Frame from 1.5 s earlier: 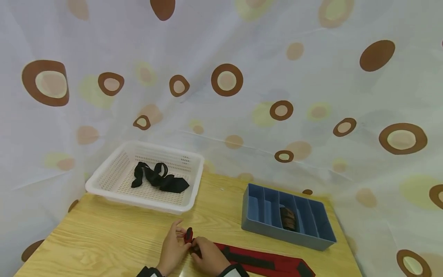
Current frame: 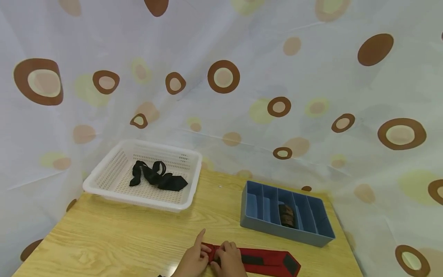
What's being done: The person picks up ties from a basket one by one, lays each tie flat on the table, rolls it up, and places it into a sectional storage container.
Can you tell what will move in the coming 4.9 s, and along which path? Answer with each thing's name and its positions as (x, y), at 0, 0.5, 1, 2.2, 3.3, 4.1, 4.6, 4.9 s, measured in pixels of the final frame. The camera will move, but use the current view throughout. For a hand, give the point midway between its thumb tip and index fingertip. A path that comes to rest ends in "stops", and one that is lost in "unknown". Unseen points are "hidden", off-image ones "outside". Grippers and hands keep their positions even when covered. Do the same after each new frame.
red tie: (251, 259) (250, 258) (248, 257) (252, 260) (250, 265) (222, 256) (224, 245) (225, 245)
left hand: (213, 239) (208, 236) (212, 240) (222, 238) (231, 252) (223, 252) (227, 242) (231, 239)

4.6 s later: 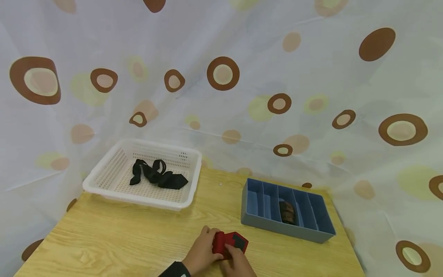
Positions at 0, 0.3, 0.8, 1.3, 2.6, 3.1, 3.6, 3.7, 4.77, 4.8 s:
red tie: (226, 242) (226, 243) (227, 243) (230, 242) (228, 238) (232, 235) (305, 215) (318, 212) (299, 214) (299, 214)
left hand: (228, 240) (232, 237) (223, 233) (226, 233) (231, 227) (231, 227) (223, 230) stops
right hand: (226, 248) (230, 240) (233, 246) (236, 241) (234, 228) (240, 224) unknown

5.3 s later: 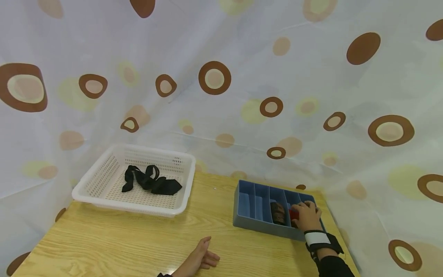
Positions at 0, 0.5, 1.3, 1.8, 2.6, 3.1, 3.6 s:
black tie: (150, 182) (150, 182) (150, 182) (152, 177) (231, 190) (211, 227) (219, 242)
left hand: (215, 235) (215, 235) (176, 178) (174, 188) (214, 188) (171, 199) unknown
right hand: (295, 210) (294, 216) (292, 225) (255, 240) (238, 222) (244, 241) (238, 247)

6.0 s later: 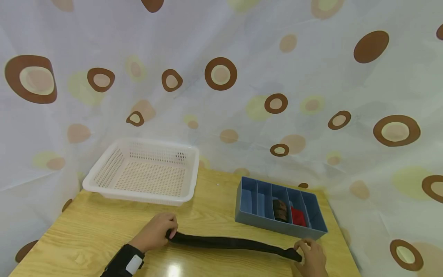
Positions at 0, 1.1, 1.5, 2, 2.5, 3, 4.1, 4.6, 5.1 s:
black tie: (232, 243) (225, 255) (227, 255) (231, 255) (230, 255) (235, 255) (239, 255) (243, 256) (246, 256)
left hand: (176, 232) (168, 234) (182, 234) (187, 238) (180, 237) (193, 238) (197, 233) (207, 237) (211, 236)
right hand: (296, 251) (191, 252) (180, 250) (180, 249) (183, 250) (193, 248) (197, 245) (207, 246) (209, 246)

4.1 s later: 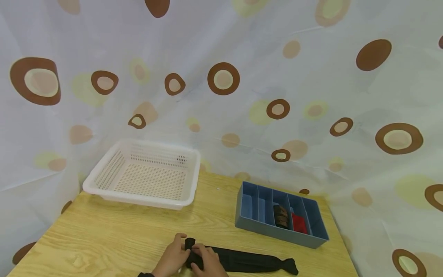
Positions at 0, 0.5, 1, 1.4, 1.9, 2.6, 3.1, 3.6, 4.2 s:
left hand: (196, 238) (206, 242) (211, 241) (203, 236) (215, 238) (212, 243) (209, 241) (213, 241) (223, 244)
right hand: (197, 250) (207, 251) (209, 251) (209, 253) (214, 252) (210, 244) (207, 248) (212, 248) (223, 250)

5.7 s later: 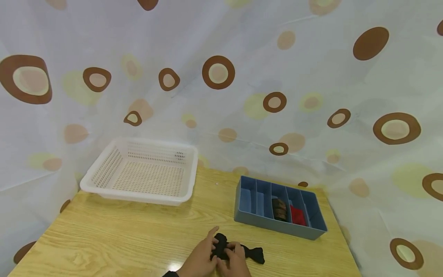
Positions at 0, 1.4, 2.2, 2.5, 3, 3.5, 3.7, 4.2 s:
black tie: (224, 246) (232, 252) (237, 252) (235, 258) (228, 243) (228, 238) (228, 241) (227, 247)
left hand: (224, 237) (233, 244) (238, 250) (240, 252) (232, 238) (231, 234) stops
right hand: (225, 249) (238, 245) (241, 246) (239, 245) (232, 241) (234, 233) (232, 236) (233, 237)

